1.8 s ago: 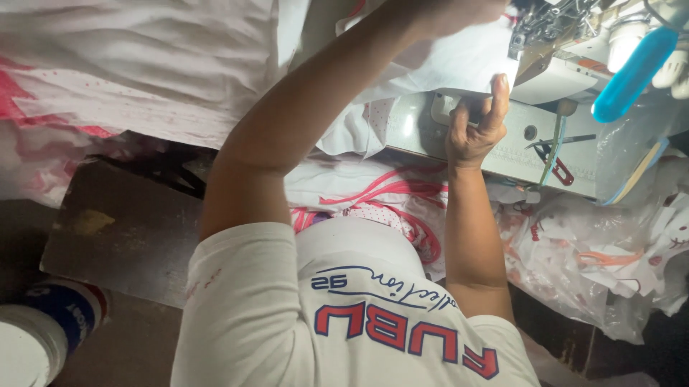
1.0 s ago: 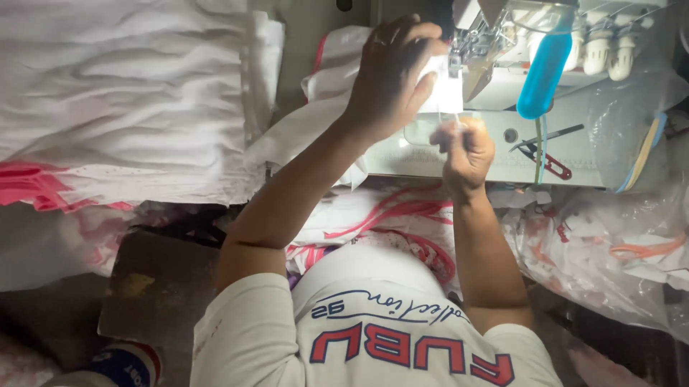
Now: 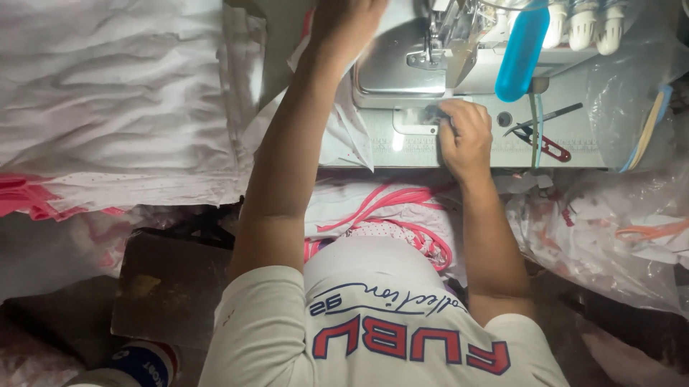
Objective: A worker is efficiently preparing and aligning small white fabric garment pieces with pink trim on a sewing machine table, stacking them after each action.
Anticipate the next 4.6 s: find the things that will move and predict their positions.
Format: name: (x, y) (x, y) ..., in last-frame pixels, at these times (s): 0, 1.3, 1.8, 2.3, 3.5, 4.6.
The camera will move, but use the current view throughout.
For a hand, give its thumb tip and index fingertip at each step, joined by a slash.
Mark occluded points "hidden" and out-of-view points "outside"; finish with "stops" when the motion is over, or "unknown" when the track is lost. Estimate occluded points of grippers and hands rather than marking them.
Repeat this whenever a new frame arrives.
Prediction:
white printed top with pink trim: (344, 97) (447, 198) (346, 205) (372, 218) (374, 154) (360, 135)
left hand: outside/(381, 6) (419, 207)/(411, 208) (360, 207)/(377, 198) (345, 217)/(332, 129) (440, 137)/(423, 126) (415, 59)/(409, 56)
right hand: (446, 116)/(441, 107) (567, 155)/(580, 156) (412, 196)/(419, 161) (423, 185)/(432, 182) (437, 141)/(433, 125) (411, 120)/(407, 122)

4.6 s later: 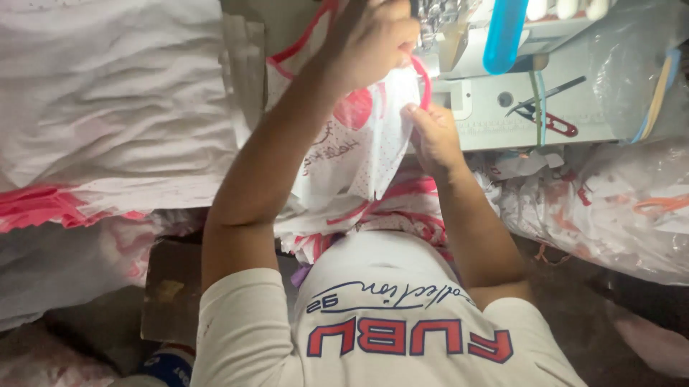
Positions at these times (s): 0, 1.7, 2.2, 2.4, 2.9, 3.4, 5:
white printed top with pink trim: (361, 129) (378, 101) (382, 96) (380, 96) (334, 91) (350, 86) (365, 104)
right hand: (409, 110)/(405, 113) (418, 103)/(417, 105) (417, 101)/(416, 98) (415, 101)/(414, 97) (442, 93)/(447, 80) (566, 90)/(561, 87) (430, 176)/(459, 135)

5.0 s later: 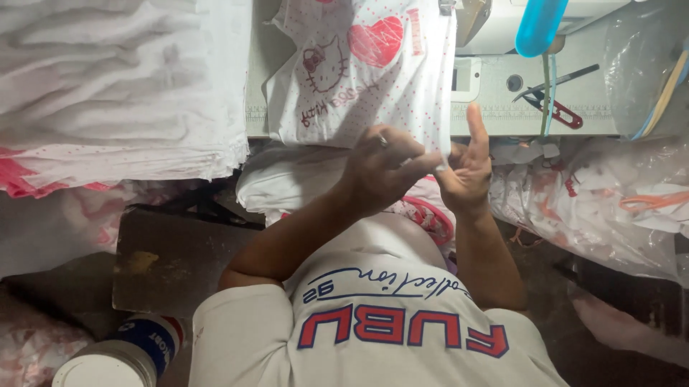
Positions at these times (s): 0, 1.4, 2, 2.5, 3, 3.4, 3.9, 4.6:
white printed top with pink trim: (366, 70) (394, 98) (424, 179) (122, 127) (148, 128) stops
white printed top with pink trim: (374, 172) (374, 172) (374, 172) (374, 172) (374, 172) (410, 172) (419, 162) (352, 119)
left hand: (429, 159)/(432, 162) (386, 117)/(381, 96) (271, 131)/(274, 117) (16, 147)/(9, 133) (347, 162)/(357, 159) (388, 149)/(385, 145) (406, 167)/(401, 159) (318, 21)/outside
right hand: (429, 157)/(465, 114) (438, 94)/(468, 31) unknown

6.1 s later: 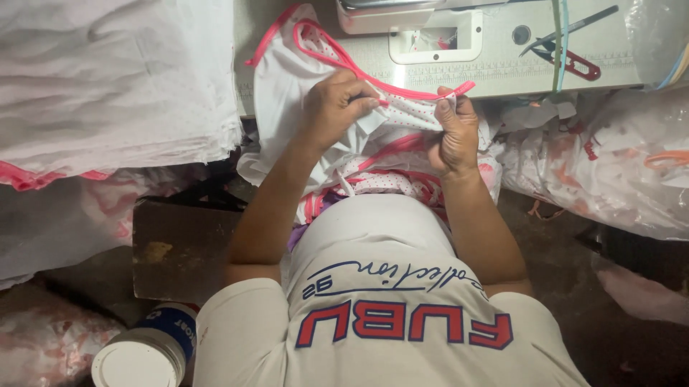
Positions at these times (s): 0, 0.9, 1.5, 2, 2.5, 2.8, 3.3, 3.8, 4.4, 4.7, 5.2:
white printed top with pink trim: (361, 118) (380, 137) (389, 155) (384, 139) (379, 153) (377, 157) (386, 168) (388, 166) (387, 164) (393, 178) outside
left hand: (375, 103)/(374, 101) (403, 125)/(398, 125) (417, 125)/(410, 120) (401, 101)/(395, 110) (393, 118)/(390, 123) (378, 130)/(375, 130) (377, 156)/(381, 152) (372, 145)/(374, 146) (370, 157)/(370, 158) (375, 195)/(386, 200) outside
right hand: (439, 101)/(443, 93) (419, 112)/(422, 112) (415, 128)/(414, 127) (427, 137)/(424, 136) (400, 144)/(402, 140) (384, 151)/(387, 145) (401, 150)/(409, 150) (397, 149)/(409, 150) (410, 148)/(416, 150) (419, 243)/(433, 255) (409, 43)/(391, 25)

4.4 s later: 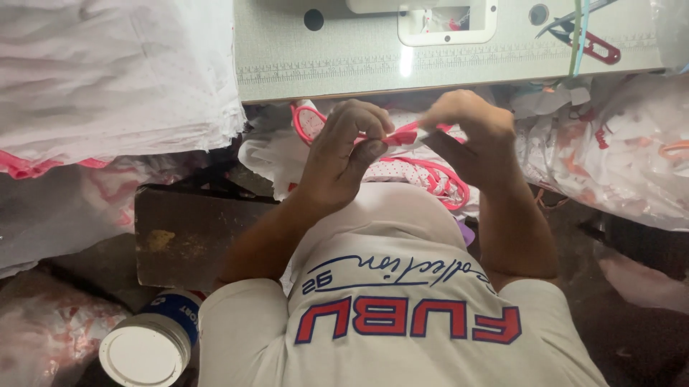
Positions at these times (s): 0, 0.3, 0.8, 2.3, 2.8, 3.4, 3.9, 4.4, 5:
white printed top with pink trim: (398, 151) (406, 165) outside outside outside outside outside outside outside
left hand: (380, 143)/(380, 144) (384, 183)/(395, 188) outside unknown
right hand: (421, 134)/(427, 136) (433, 234)/(446, 247) (421, 19)/outside outside (432, 4)/outside (435, 3)/outside outside outside (521, 6)/(497, 15)

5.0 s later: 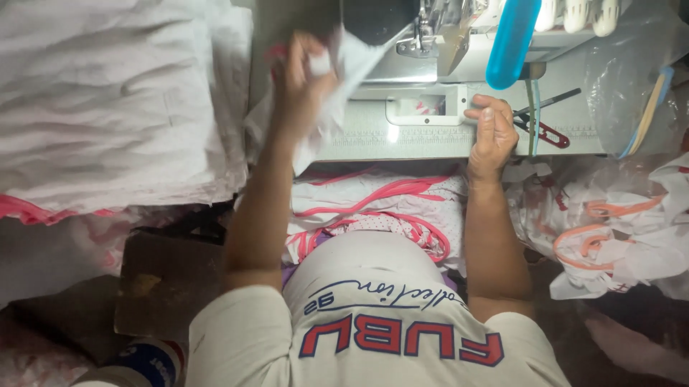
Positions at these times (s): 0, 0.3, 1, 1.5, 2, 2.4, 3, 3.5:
white printed top with pink trim: (323, 91) (418, 162) (435, 188) (356, 217) (370, 122) (370, 135) (365, 143) (359, 146)
left hand: (343, 79)/(326, 53) (477, 122)/(493, 109) (393, 227)/(383, 236) (348, 247)/(351, 206) unknown
right hand: (487, 109)/(469, 112) (505, 114)/(478, 108) (510, 124)/(525, 116) (410, 196)/(407, 195) (425, 96)/(421, 83) (427, 95)/(429, 98) (420, 125)/(414, 109) (420, 140)/(428, 136)

